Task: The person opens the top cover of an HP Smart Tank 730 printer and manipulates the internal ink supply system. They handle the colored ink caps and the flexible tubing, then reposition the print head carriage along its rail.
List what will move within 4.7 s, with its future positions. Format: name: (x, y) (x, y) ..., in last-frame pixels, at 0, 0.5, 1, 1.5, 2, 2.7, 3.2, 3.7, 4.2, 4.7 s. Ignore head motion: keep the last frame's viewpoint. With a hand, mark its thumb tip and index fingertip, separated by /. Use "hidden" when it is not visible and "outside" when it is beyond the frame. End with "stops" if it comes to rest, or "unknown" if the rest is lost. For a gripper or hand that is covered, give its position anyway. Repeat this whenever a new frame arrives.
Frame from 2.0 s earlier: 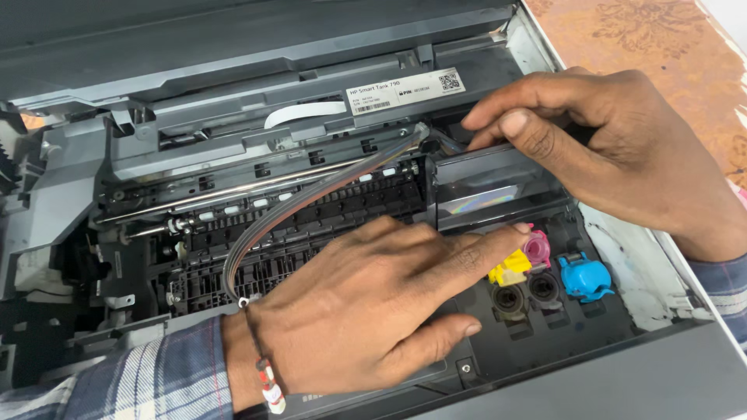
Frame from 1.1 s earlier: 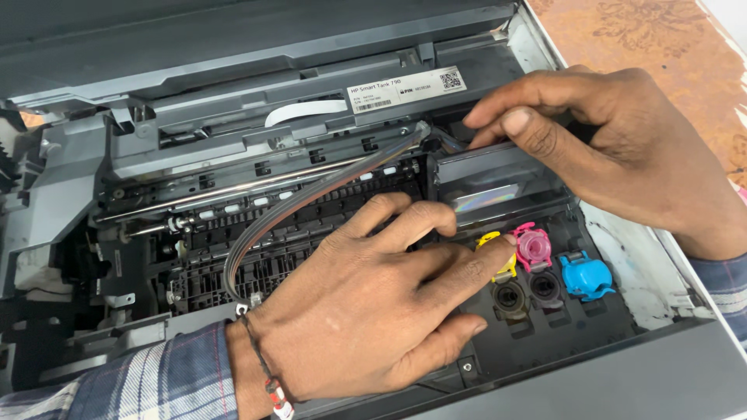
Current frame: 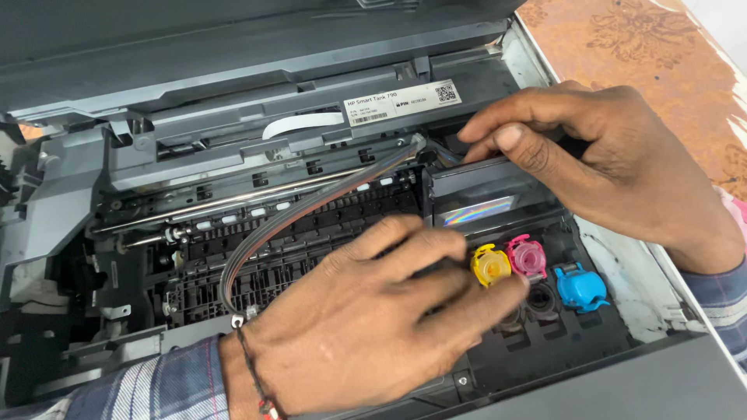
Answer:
yellow ink tank cap: (491, 265) (500, 273) (516, 317) (500, 271) (498, 269) (505, 269) (516, 316) (492, 263) (491, 262) (503, 279)
left hand: (459, 345)/(517, 275) (468, 357)/(510, 228) (471, 374)/(535, 285) (476, 375)/(487, 253) (483, 373)/(472, 255) (479, 373)/(489, 277) (468, 388)/(528, 309) (474, 370)/(513, 265) (475, 374)/(498, 269) (459, 354)/(514, 232)

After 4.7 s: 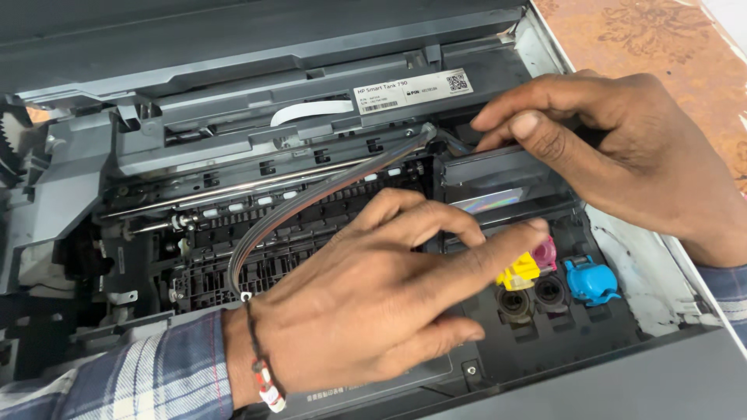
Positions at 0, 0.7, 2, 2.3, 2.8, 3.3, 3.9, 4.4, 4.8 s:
yellow ink tank cap: (517, 271) (516, 281) (514, 272) (516, 269) (516, 270) (528, 292) (521, 300) (514, 274) (516, 303)
left hand: (470, 345)/(530, 223) (467, 322)/(531, 234) (476, 329)/(530, 235) (468, 327)/(520, 236) (470, 331)/(525, 237) (477, 325)/(540, 260) (442, 327)/(528, 312) (466, 321)/(511, 244) (452, 337)/(524, 314)

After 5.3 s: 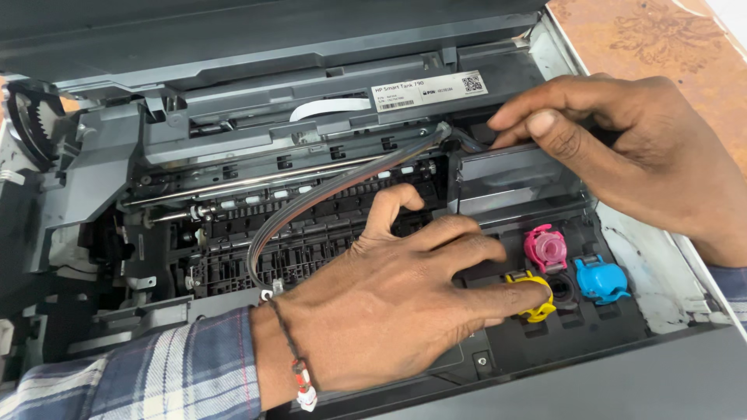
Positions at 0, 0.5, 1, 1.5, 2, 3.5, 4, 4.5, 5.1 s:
yellow ink tank cap: (532, 296) (536, 296) (526, 263) (532, 283) (514, 254) (526, 267) (527, 266) (511, 253) (516, 255)
left hand: (478, 334)/(539, 302) (492, 333)/(538, 282) (492, 334)/(497, 248) (501, 342)/(496, 268) (496, 357)/(470, 279) (497, 352)/(485, 283) (498, 353)/(485, 264) (495, 353)/(461, 277) (496, 351)/(459, 275)

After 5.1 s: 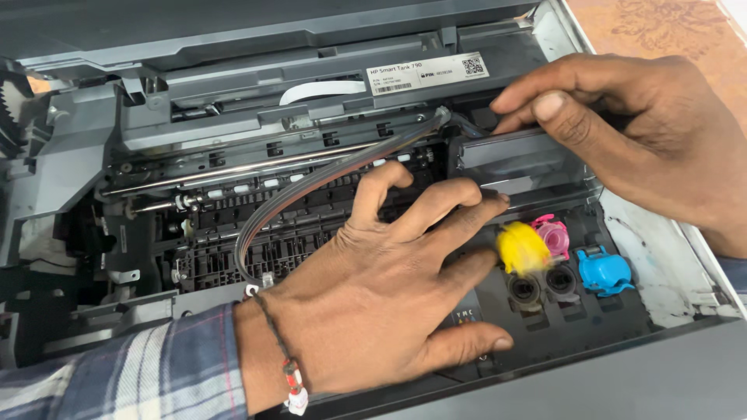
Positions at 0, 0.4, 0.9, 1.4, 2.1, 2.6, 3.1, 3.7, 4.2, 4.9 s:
yellow ink tank cap: (523, 249) (531, 260) (519, 248) (534, 291) (538, 286) (525, 248) (518, 246) (518, 246) (536, 288) (529, 255)
left hand: (501, 349)/(461, 269) (504, 344)/(505, 242) (503, 349)/(482, 247) (498, 336)/(529, 293) (493, 333)/(530, 277) (498, 338)/(475, 270) (495, 338)/(481, 273) (494, 337)/(487, 252) (503, 345)/(533, 291) (506, 337)/(513, 237)

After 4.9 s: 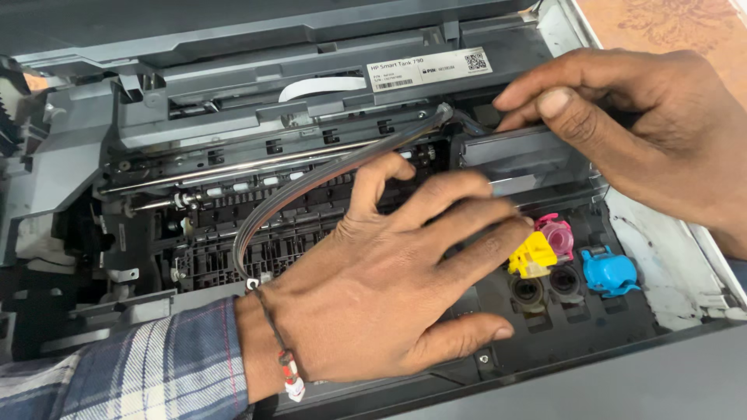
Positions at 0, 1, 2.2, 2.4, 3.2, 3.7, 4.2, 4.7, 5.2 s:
yellow ink tank cap: (531, 254) (540, 285) (549, 256) (552, 262) (552, 292) (550, 294) (544, 300) (540, 278) (546, 298)
magenta ink tank cap: (556, 236) (556, 236) (556, 236) (556, 236) (558, 263) (560, 272) (561, 280) (562, 288) (561, 295)
left hand: (507, 338)/(514, 236) (486, 340)/(536, 329) (508, 332)/(535, 230) (507, 335)/(540, 234) (501, 354)/(500, 282) (502, 350)/(513, 266) (500, 364)/(523, 310) (505, 360)/(516, 253) (504, 339)/(528, 277)
right hand: (540, 107)/(511, 102) (543, 104)/(508, 104) (535, 148)/(518, 112) (544, 164)/(535, 117) (542, 247)/(525, 216) (549, 264)/(531, 228) (542, 285)/(524, 263) (541, 243)/(525, 213) (542, 266)/(535, 246)

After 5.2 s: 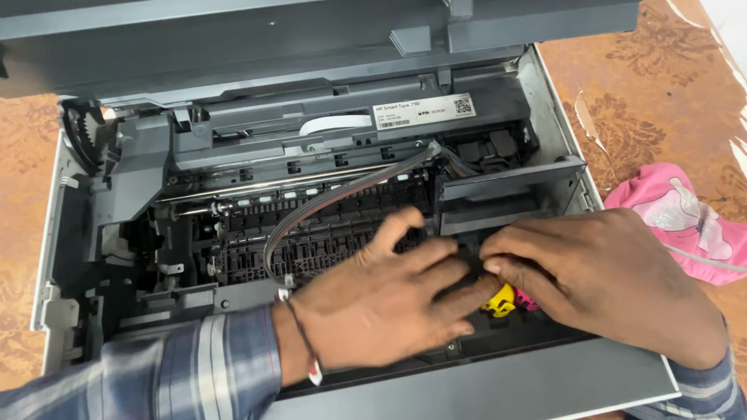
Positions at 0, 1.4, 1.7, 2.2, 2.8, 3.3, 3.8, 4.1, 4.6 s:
yellow ink tank cap: (500, 300) (494, 312) (491, 287) (489, 307) (496, 299) (495, 299) (489, 303) (487, 299) (485, 293)
magenta ink tank cap: (525, 300) (531, 301) (523, 255) (526, 301) (530, 298) (533, 296) (530, 303) (525, 310) (536, 303)
left hand: (466, 330)/(488, 283) (451, 338)/(498, 293) (451, 328)/(492, 273) (441, 310)/(497, 320) (434, 313)/(491, 286) (438, 309)/(488, 290) (437, 312)/(494, 312) (436, 330)/(489, 308) (454, 324)/(457, 296)
right hand: (501, 275)/(499, 259) (512, 268)/(489, 230) (504, 273)/(487, 224) (511, 270)/(487, 241) (511, 270)/(493, 235) (513, 271)/(491, 237) (513, 281)/(496, 264) (502, 294)/(480, 262) (517, 298)/(505, 246)

